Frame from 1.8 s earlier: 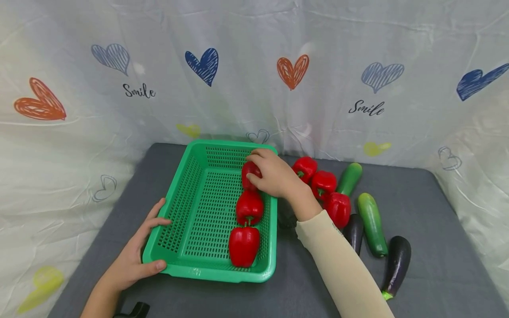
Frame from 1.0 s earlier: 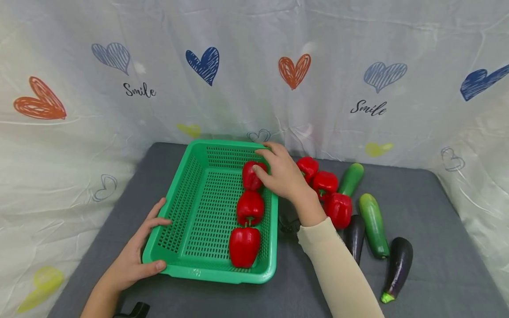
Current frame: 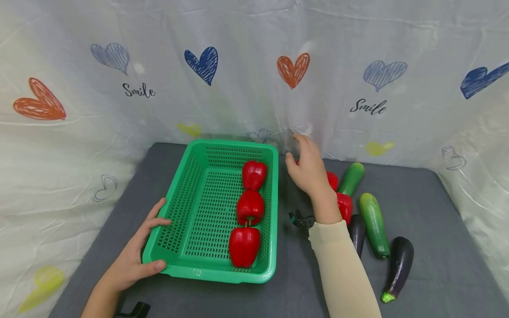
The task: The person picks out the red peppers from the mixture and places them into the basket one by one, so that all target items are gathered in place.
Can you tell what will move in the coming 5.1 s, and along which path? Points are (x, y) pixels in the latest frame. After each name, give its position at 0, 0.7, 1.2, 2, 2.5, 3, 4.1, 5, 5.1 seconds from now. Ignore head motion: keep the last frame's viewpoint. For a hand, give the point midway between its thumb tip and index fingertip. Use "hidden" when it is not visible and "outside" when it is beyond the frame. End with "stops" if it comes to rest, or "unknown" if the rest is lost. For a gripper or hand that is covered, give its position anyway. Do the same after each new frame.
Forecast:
red bell pepper: (305, 169) (303, 168) (302, 169) (298, 171) (298, 170) (299, 161) (290, 154) (267, 145) (263, 144)
right hand: (289, 145) (301, 155) (302, 163) (297, 164) (297, 163) (297, 154) (287, 148) (262, 141) (257, 140)

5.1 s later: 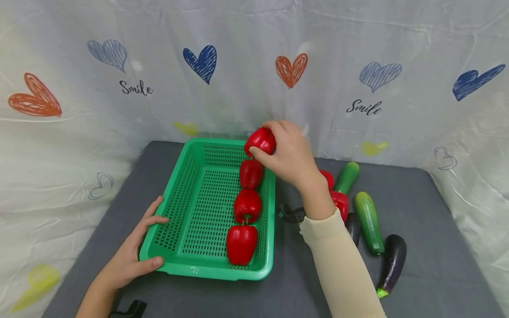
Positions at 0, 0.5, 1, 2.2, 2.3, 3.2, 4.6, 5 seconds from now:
red bell pepper: (261, 143) (241, 149) (229, 156) (226, 167) (226, 168) (227, 174) stops
right hand: (256, 139) (235, 144) (220, 151) (217, 164) (217, 165) (218, 173) (220, 161) (220, 157)

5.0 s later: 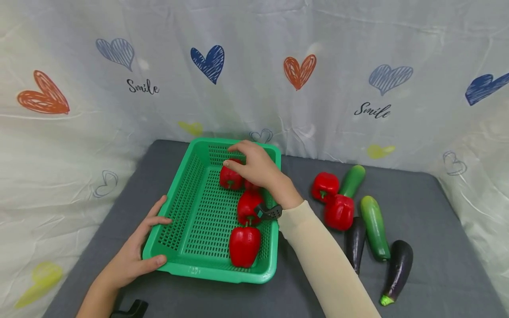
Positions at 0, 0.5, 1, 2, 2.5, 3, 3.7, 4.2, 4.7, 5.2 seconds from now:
right hand: (225, 157) (227, 157) (231, 157) (265, 155) (291, 159) (309, 164) (318, 178) stops

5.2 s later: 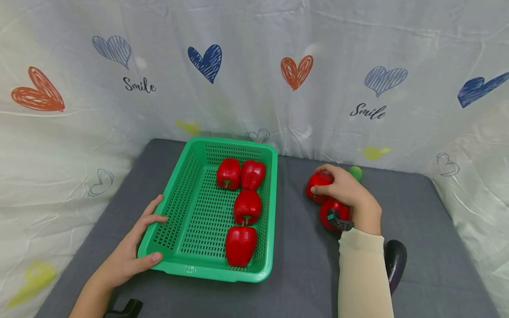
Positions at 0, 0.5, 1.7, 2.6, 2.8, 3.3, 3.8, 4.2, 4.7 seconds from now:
red bell pepper: (320, 186) (319, 181) (317, 164) (291, 164) (284, 165) (270, 164) (255, 168) (245, 170) (231, 174)
right hand: (313, 180) (312, 173) (313, 158) (286, 161) (278, 162) (262, 165) (247, 165) (235, 168) (225, 174)

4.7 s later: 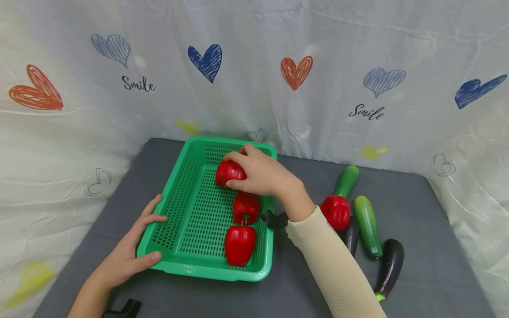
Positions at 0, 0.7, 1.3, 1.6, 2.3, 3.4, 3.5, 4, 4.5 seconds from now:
red bell pepper: (231, 174) (223, 182) (217, 190) (217, 194) (217, 198) stops
right hand: (224, 174) (210, 183) (206, 192) (207, 197) (206, 202) (208, 205) (208, 204) (207, 203) (207, 200)

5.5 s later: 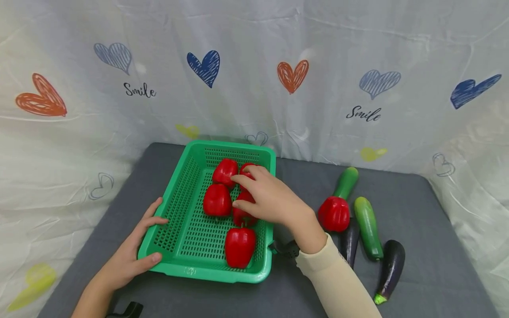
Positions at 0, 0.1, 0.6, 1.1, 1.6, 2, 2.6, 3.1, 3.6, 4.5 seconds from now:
right hand: (232, 193) (235, 193) (256, 191) (277, 194) (297, 199) (313, 204) (328, 209) (328, 217) (327, 214) (330, 212)

